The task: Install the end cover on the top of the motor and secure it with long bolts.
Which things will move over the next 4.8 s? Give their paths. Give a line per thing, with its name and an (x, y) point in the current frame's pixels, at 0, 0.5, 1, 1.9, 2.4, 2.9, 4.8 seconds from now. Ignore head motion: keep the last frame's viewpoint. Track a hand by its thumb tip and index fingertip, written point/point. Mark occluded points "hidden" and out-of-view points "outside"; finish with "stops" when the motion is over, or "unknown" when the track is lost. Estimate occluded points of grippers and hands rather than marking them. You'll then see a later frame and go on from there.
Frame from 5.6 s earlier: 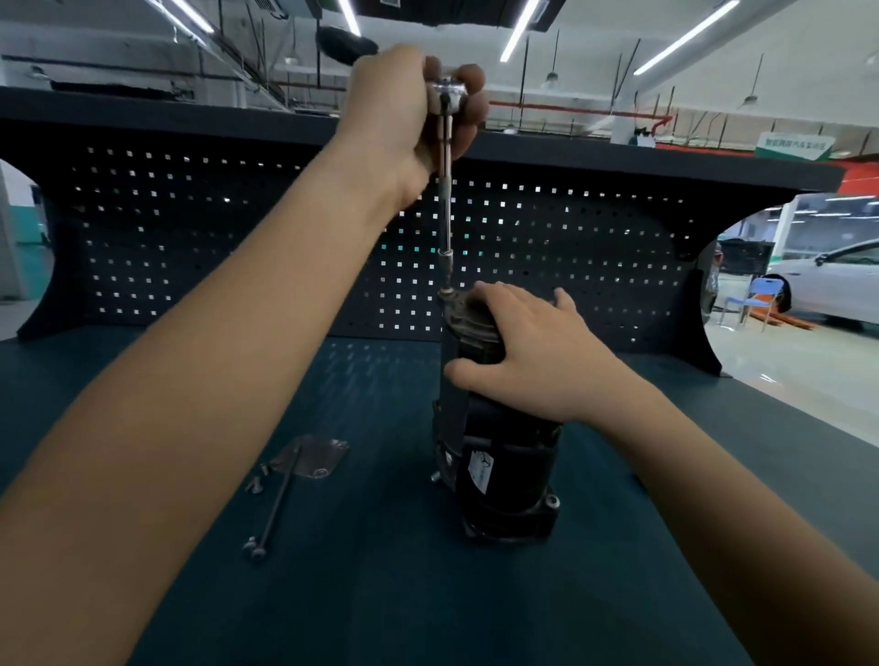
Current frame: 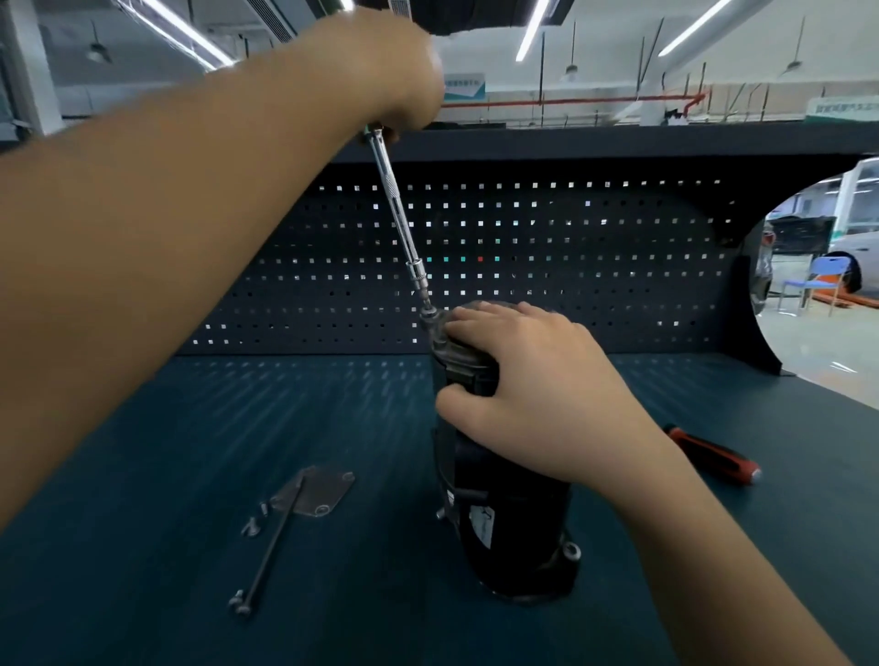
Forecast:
ratchet wrench with extension bar: hidden hidden (395, 165) (434, 161) (419, 164) (405, 168) hidden
right hand: (432, 379)/(422, 332) (421, 382)/(423, 346) (426, 397)/(433, 350) (407, 404)/(423, 352) (386, 361)/(411, 346) (427, 355)/(422, 332) unknown

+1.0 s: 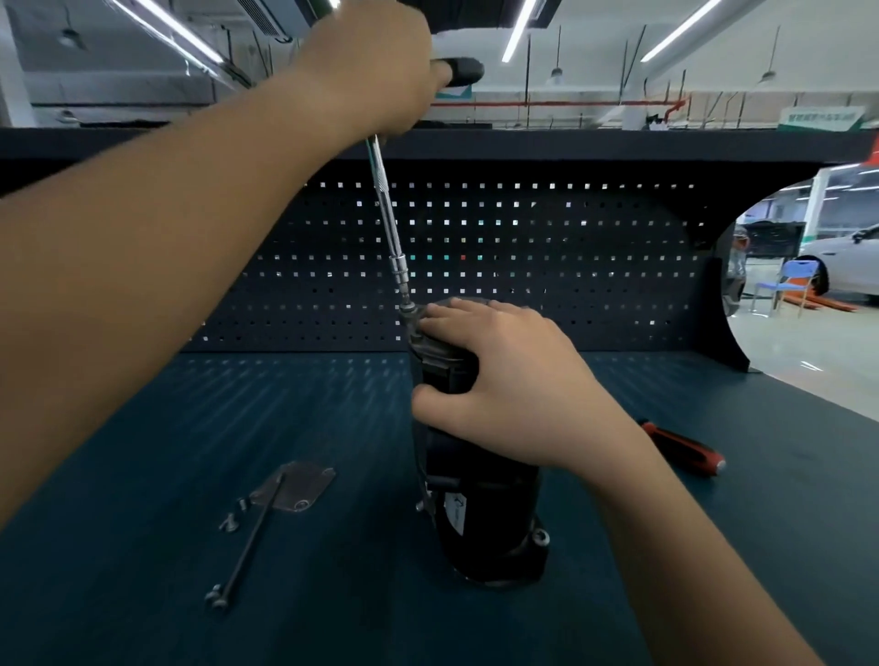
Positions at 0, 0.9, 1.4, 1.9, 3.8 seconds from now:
ratchet wrench with extension bar: (376, 162) (413, 158) (398, 162) (386, 165) hidden
left hand: (449, 45)/(417, 83) (547, 52)/(480, 109) unknown
right hand: (403, 389)/(412, 344) (384, 396)/(402, 346) (364, 354)/(390, 340) (404, 349)/(400, 327) unknown

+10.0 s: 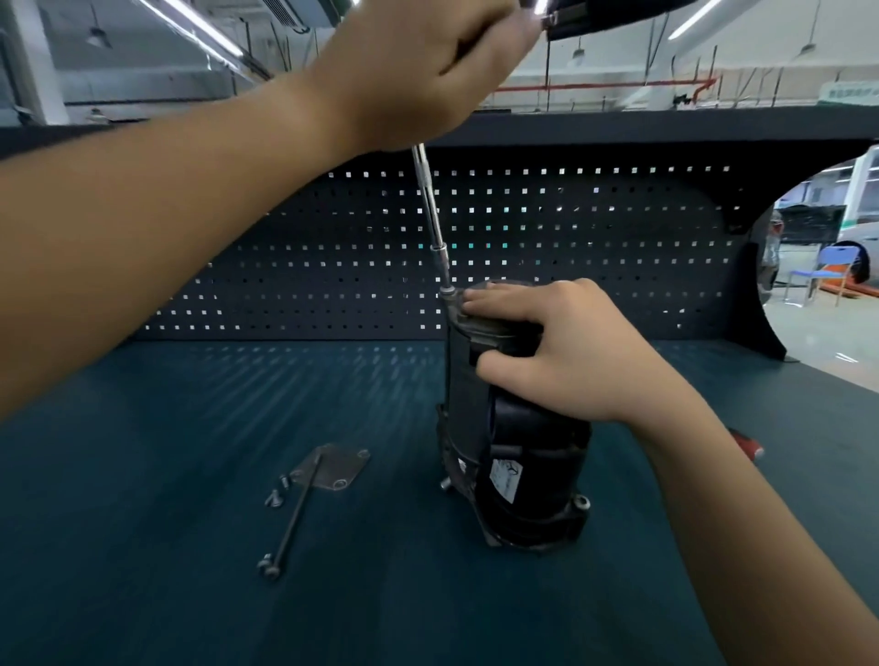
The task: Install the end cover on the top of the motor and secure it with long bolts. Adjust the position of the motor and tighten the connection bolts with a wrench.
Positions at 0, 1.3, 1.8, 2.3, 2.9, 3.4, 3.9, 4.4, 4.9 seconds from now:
ratchet wrench with extension bar: hidden hidden (159, 572) (153, 541) stops
black and grey motor assembly: hidden hidden (493, 421) (493, 419) (508, 414) (560, 425) (472, 435) (447, 445) (445, 444)
long steel bolt: (295, 512) (295, 512) (295, 512) (295, 512) (310, 491) (315, 478) (449, 364) (407, 399) (384, 437)

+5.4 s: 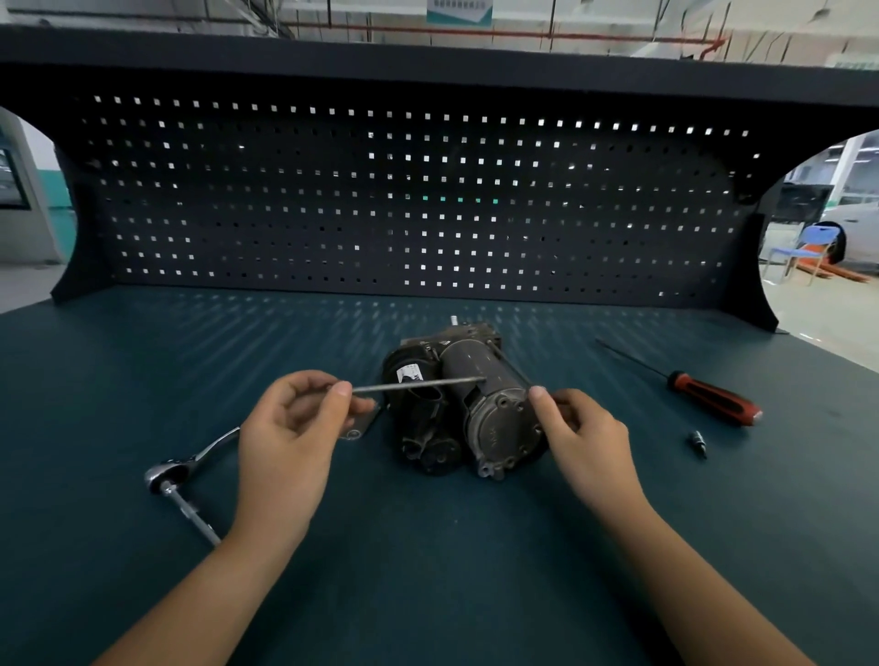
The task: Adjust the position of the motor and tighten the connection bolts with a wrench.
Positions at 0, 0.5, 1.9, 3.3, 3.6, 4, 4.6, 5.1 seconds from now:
black and grey motor assembly: (460, 400) (458, 399) (460, 401) (444, 418) (446, 349) (440, 331) (427, 322) (431, 322)
long steel bolt: (405, 386) (383, 391) (388, 370) (357, 354) hidden hidden hidden (308, 150)
left hand: (341, 382)/(343, 382) (308, 367)/(318, 394) (443, 418)/(410, 384) (409, 381)/(379, 401) (415, 280)/(378, 320) (409, 247)/(382, 279) (391, 245)/(371, 283) (254, 84)/(288, 127)
right hand: (533, 388)/(531, 404) (525, 379)/(550, 409) (486, 447)/(516, 384) (470, 372)/(478, 366) (473, 243)/(484, 306) (455, 257)/(468, 270) (457, 220)/(462, 258) (466, 223)/(477, 268)

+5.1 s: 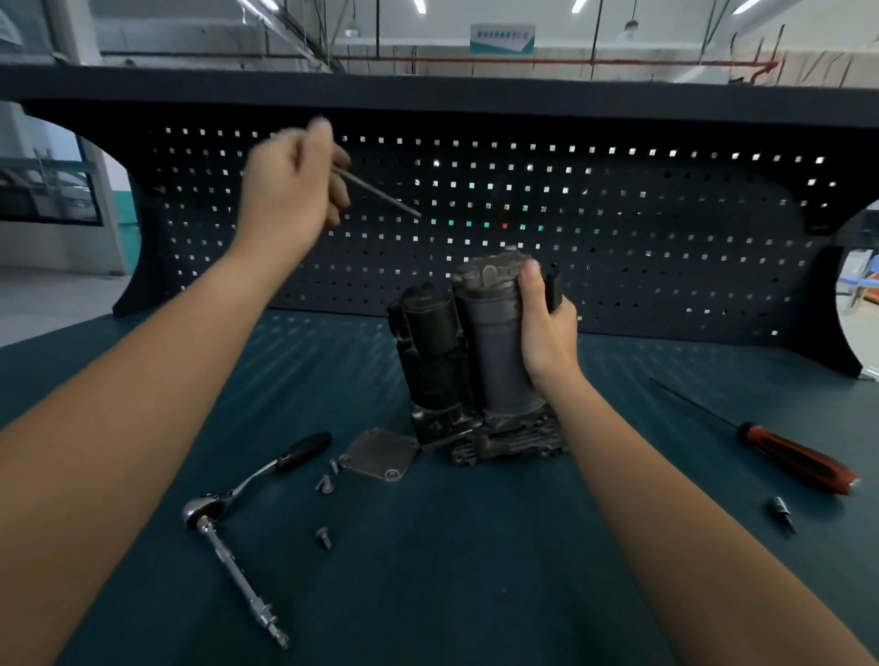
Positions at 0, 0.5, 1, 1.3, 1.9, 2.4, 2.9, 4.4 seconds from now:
long steel bolt: (364, 185) (421, 190) (439, 184) (488, 258) (478, 345) (473, 334) (471, 311) (473, 326)
left hand: (317, 123)/(347, 163) (360, 22)/(398, 123) (392, 10)/(421, 110) (514, 118)/(490, 192) (472, 245)/(460, 253) (470, 381)/(470, 383) (473, 367)/(471, 368) (472, 395)/(469, 379)
right hand: (523, 260)/(529, 305) (551, 278)/(549, 282) (546, 268)/(554, 290) (536, 268)/(528, 283) (518, 257)/(508, 291) (507, 249)/(496, 299) (507, 250)/(505, 305) (508, 252)/(483, 297)

